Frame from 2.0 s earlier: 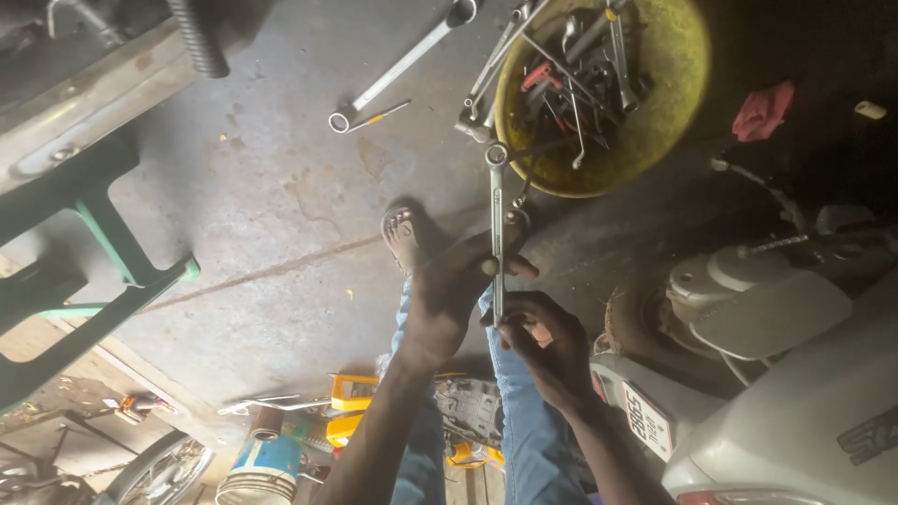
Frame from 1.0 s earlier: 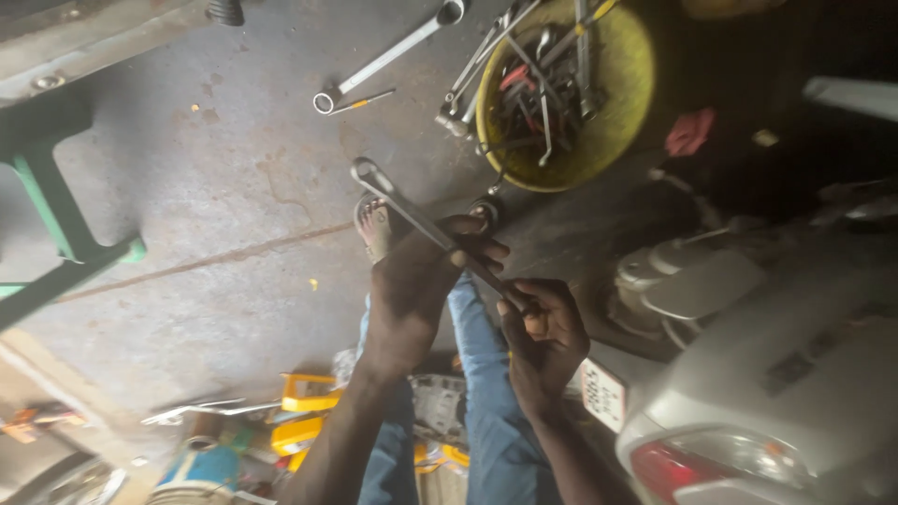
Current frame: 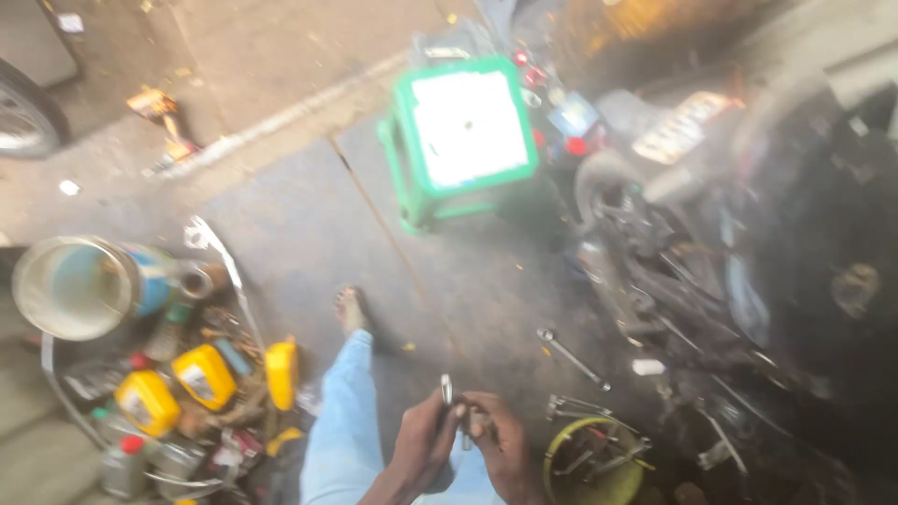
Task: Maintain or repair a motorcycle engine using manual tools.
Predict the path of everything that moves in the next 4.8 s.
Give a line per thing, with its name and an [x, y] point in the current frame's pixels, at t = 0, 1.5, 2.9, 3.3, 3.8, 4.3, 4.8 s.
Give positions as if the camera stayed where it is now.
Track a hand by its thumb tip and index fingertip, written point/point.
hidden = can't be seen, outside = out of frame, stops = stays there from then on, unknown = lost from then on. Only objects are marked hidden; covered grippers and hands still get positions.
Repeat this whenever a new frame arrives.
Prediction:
silver double-ended ring spanner: [456, 412] outside outside outside outside outside outside
left hand: [461, 405]/[463, 400] outside outside outside outside outside outside
right hand: [470, 423]/[466, 397] outside outside outside outside outside outside

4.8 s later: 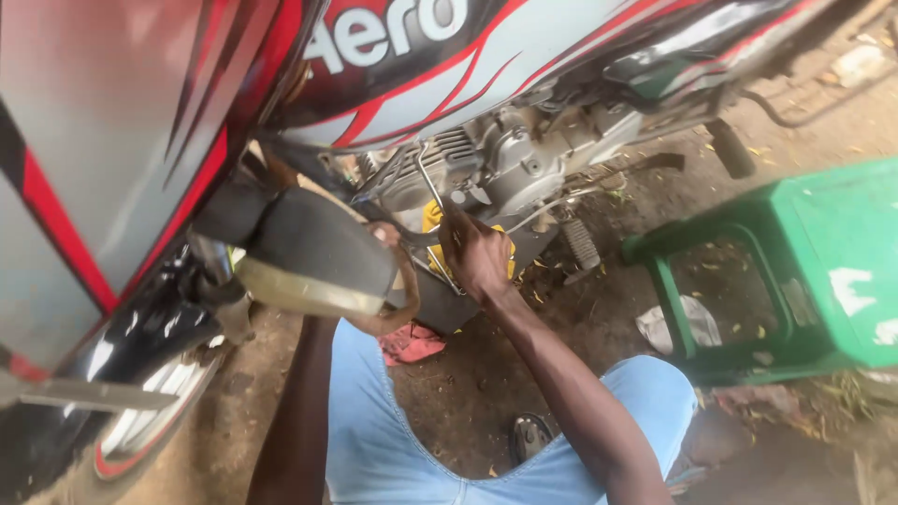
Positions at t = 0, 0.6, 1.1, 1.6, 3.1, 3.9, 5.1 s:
silver double-ended ring spanner: [438, 199] [432, 194] [424, 192] [420, 191] [417, 190] [397, 208] [410, 195]
left hand: [339, 260]/[348, 241] [417, 172]/[429, 159] [412, 163]/[419, 159] [405, 146]/[411, 139] [404, 158]/[412, 156] [394, 151]/[405, 145] [398, 149]/[407, 145]
right hand: [446, 220]/[445, 196] [439, 212]/[440, 182] [424, 204]/[428, 188] [422, 212]/[415, 203] [425, 216]/[426, 209] [401, 213]/[388, 195] [411, 232]/[401, 225]

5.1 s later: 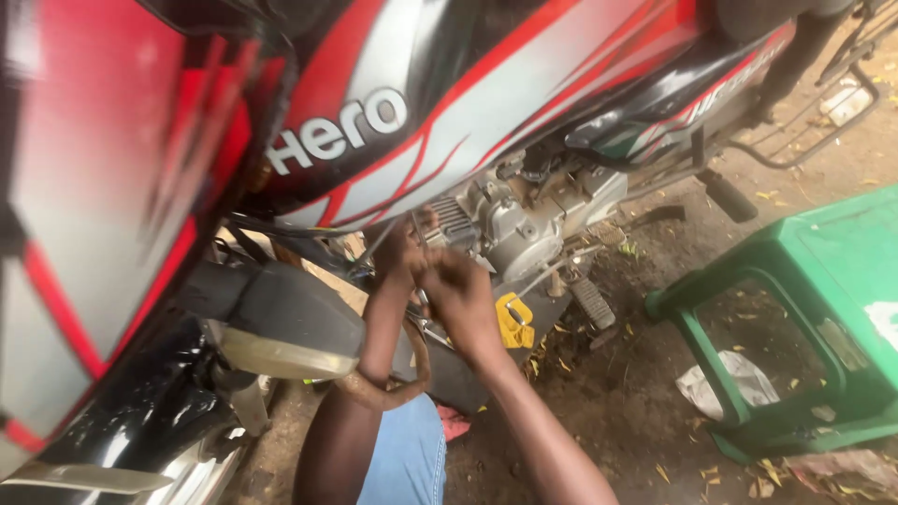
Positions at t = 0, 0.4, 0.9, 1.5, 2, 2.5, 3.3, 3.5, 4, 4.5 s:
silver double-ended ring spanner: [421, 245] [438, 265] [432, 258] [456, 262] [491, 294] [490, 293] [488, 296] [490, 295] [492, 296] [460, 273]
left hand: [409, 208]/[417, 204] [414, 209]/[417, 205] [412, 208]/[425, 207] [416, 206]/[413, 201] [427, 212]/[429, 216] [426, 219]/[430, 228] [441, 213]/[444, 224] [441, 211]/[446, 230] [437, 210]/[440, 228] [435, 220]/[435, 217]
right hand: [422, 274]/[413, 269] [448, 294]/[440, 284] [437, 283]/[429, 270] [493, 299]/[472, 295] [518, 328]/[500, 327] [514, 327]/[499, 323] [513, 323]/[499, 325] [516, 323]/[503, 324] [518, 324]/[506, 322] [480, 295]/[466, 283]

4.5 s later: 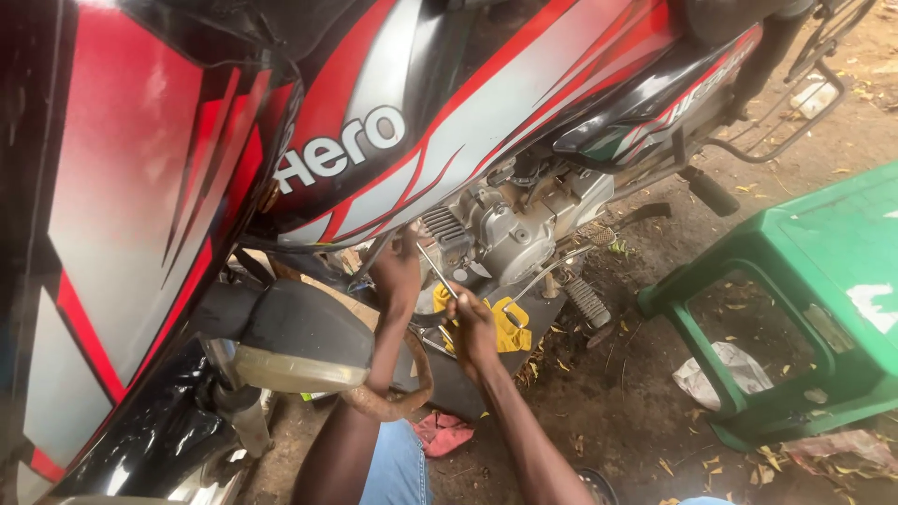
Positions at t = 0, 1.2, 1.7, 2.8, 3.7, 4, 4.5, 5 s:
silver double-ended ring spanner: [439, 275] [403, 270] [420, 263] [483, 284] [467, 294] [466, 296] [480, 302] [473, 303]
left hand: [410, 226]/[411, 223] [398, 224]/[401, 207] [395, 220]/[391, 218] [413, 227]/[416, 236] [418, 216]/[423, 228] [422, 215]/[427, 233] [419, 218]/[419, 227] [417, 217]/[419, 221]
right hand: [461, 296]/[446, 285] [413, 306]/[401, 293] [426, 287]/[437, 272] [492, 321]/[484, 311] [472, 332]/[465, 318] [470, 332]/[467, 314] [479, 334]/[483, 313] [474, 336]/[480, 313]

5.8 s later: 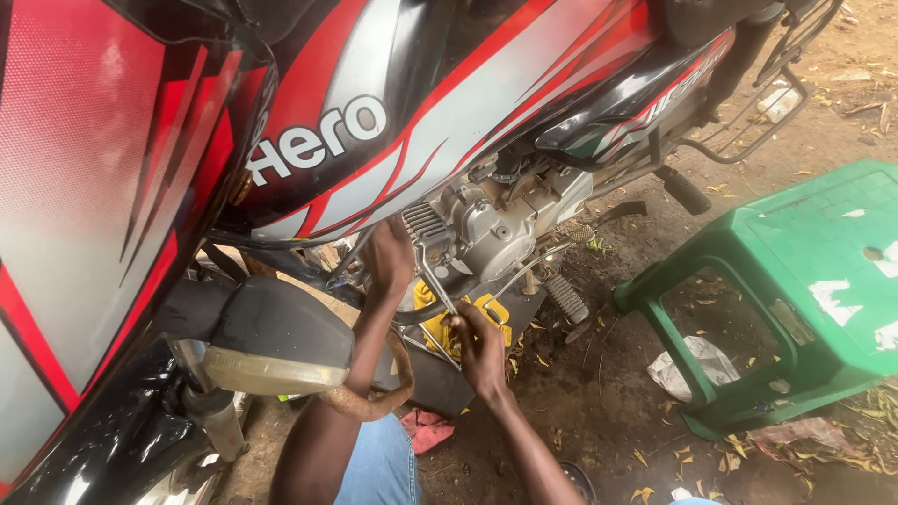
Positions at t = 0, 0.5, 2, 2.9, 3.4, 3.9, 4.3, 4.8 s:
silver double-ended ring spanner: [442, 293] [443, 250] [401, 239] [393, 240] [405, 251] [401, 247] [404, 247] [392, 245]
left hand: [394, 215]/[399, 225] [387, 211]/[388, 217] [381, 214]/[383, 221] [390, 223]/[381, 217] [388, 212]/[389, 208] [365, 216]/[368, 207] [386, 213]/[392, 206] [375, 213]/[374, 200]
right hand: [456, 320]/[450, 304] [442, 254]/[442, 235] [406, 249]/[409, 253] [413, 261]/[416, 236] [417, 268]/[413, 256] [405, 265]/[407, 242] [417, 269]/[417, 257] [388, 252]/[392, 228]

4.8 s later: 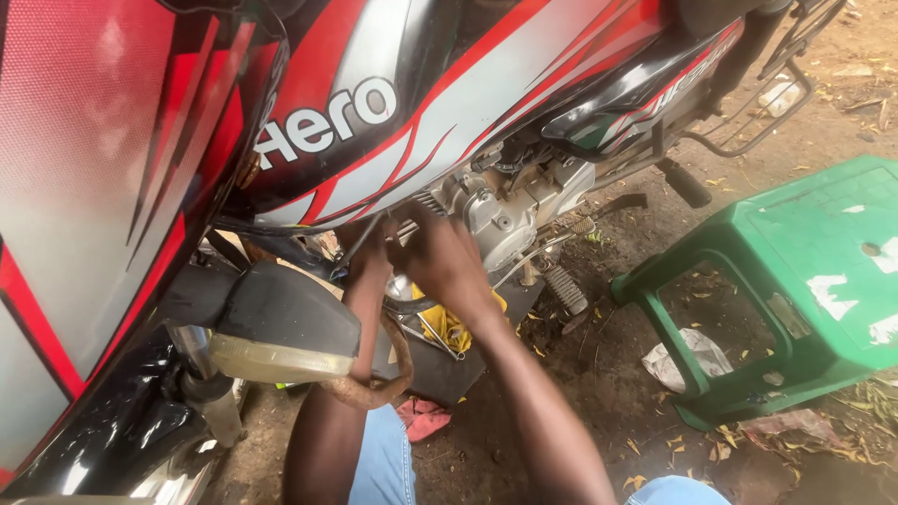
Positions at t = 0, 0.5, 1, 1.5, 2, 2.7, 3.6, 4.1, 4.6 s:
silver double-ended ring spanner: [397, 236] [439, 272] [449, 279] [440, 255] [413, 212] stops
left hand: [380, 202]/[378, 189] [400, 200]/[402, 202] [402, 200]/[404, 211] [394, 199]/[397, 208] [393, 198]/[382, 190] [390, 204]/[396, 209] [393, 201]/[392, 205] stops
right hand: [395, 243]/[399, 218] [452, 304]/[453, 289] [453, 307]/[456, 295] [438, 245]/[431, 244] [435, 195]/[429, 192] [439, 200]/[428, 199] [439, 199]/[430, 196] [438, 203]/[426, 190] [439, 200]/[425, 189]

